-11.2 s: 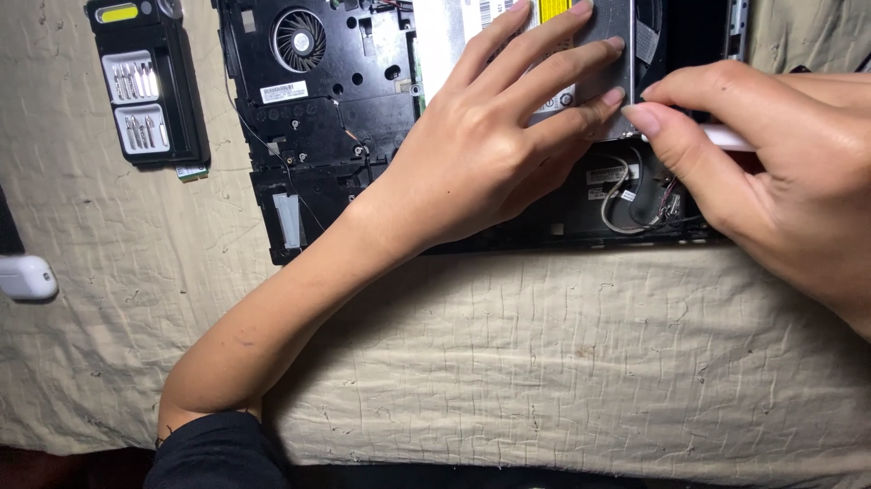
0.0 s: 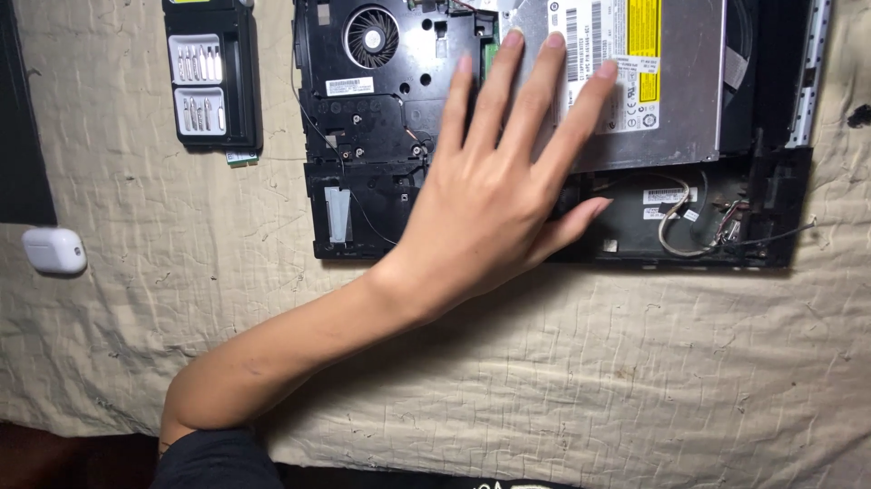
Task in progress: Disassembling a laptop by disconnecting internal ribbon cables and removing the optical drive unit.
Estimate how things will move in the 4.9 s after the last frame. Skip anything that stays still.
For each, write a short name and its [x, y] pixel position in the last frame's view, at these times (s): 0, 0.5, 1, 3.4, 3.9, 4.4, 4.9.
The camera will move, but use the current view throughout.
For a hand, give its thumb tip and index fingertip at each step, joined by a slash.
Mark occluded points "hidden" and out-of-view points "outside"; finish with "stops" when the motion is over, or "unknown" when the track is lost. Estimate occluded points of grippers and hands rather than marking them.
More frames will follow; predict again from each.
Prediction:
white precision screwdriver: hidden [837, 189] hidden hidden hidden hidden [767, 60]
silver optical drive cover with yellow label: [610, 65] [610, 65] [608, 71] [610, 96] [320, 105] [316, 111] [320, 115]
left hand: [614, 198]/[608, 71] [638, 211]/outside [645, 191]/outside [611, 227]/[511, 134] [406, 207]/[339, 38] [401, 170]/[364, 28] [648, 306]/[661, 133]

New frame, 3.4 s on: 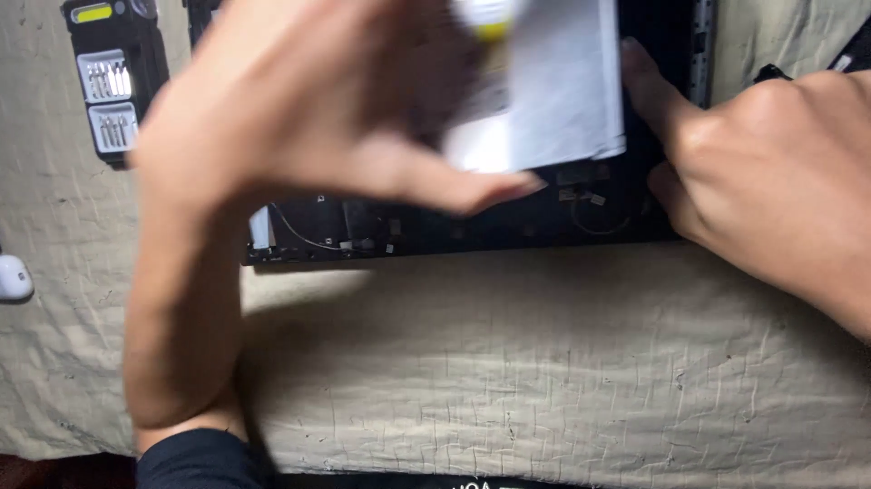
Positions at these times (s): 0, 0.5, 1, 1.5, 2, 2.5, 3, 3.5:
white precision screwdriver: hidden hidden hidden [667, 12] [645, 15] [624, 17] [642, 13] [642, 12]
silver optical drive cover with yellow label: [501, 61] [220, 97] [223, 104] [228, 109] stops
left hand: [514, 197]/[407, 110] [319, 195]/[214, 23] [313, 158]/[247, 12] [571, 278]/[562, 97] [568, 252]/[559, 94] [563, 232]/[559, 96] stops

